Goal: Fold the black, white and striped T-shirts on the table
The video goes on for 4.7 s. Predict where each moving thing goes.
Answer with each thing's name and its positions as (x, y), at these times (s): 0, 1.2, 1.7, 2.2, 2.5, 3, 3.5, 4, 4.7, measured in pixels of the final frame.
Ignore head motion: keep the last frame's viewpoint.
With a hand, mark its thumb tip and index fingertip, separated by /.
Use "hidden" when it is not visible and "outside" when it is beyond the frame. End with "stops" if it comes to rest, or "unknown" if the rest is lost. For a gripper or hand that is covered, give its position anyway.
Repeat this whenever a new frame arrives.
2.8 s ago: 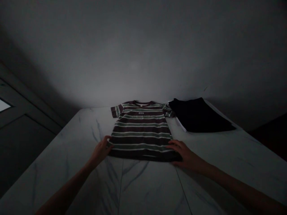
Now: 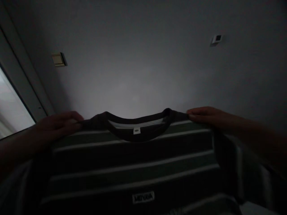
brown and green striped T-shirt: (143, 191) (138, 165) (138, 165) (138, 165) (138, 165) (137, 167) (136, 169) stops
right hand: (186, 119)/(185, 127) (138, 142)/(139, 137) (155, 184)/(150, 168) outside/(166, 205) (189, 206)/(180, 204) (181, 211)/outside (136, 160)/(138, 151) (146, 153)/(147, 148) (158, 139)/(162, 135)

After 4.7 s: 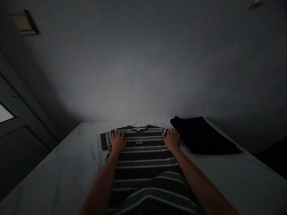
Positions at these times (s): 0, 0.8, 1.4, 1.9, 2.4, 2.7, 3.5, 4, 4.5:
brown and green striped T-shirt: (141, 164) (141, 164) (142, 164) (141, 166) (148, 167) (148, 170) (145, 165) (149, 164) (151, 167)
left hand: (126, 137)/(124, 132) (147, 159)/(150, 152) (134, 183)/(137, 172) (102, 199)/(106, 193) outside/(136, 209) outside (130, 139)/(132, 135) (145, 150)/(146, 140) (165, 138)/(164, 136)
right hand: (163, 133)/(166, 128) outside (118, 134)/(115, 131) (112, 129)/(111, 128) (137, 127)/(137, 126) (136, 128)/(134, 126) (139, 133)/(140, 133) (153, 171)/(152, 156) (180, 199)/(174, 189)

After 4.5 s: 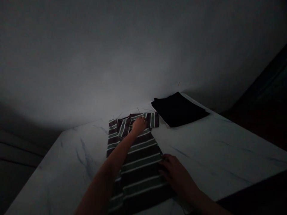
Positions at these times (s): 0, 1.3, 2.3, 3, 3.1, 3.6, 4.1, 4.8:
brown and green striped T-shirt: (137, 152) (127, 156) (128, 159) (120, 147) (121, 137) (125, 134) stops
right hand: (163, 170)/(158, 164) (148, 196)/(138, 192) (163, 208)/(155, 211) (138, 134)/(133, 132) (130, 113)/(128, 113) (127, 115)/(128, 114) (123, 122)/(126, 116) (134, 132)/(134, 126)

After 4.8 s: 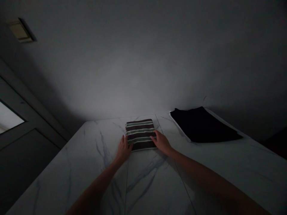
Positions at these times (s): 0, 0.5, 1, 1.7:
brown and green striped T-shirt: (141, 134) (147, 131) (192, 118) (194, 122)
right hand: (150, 136)/(151, 130) (156, 124)/(156, 125) (208, 112)/(207, 112) (191, 115)/(190, 111)

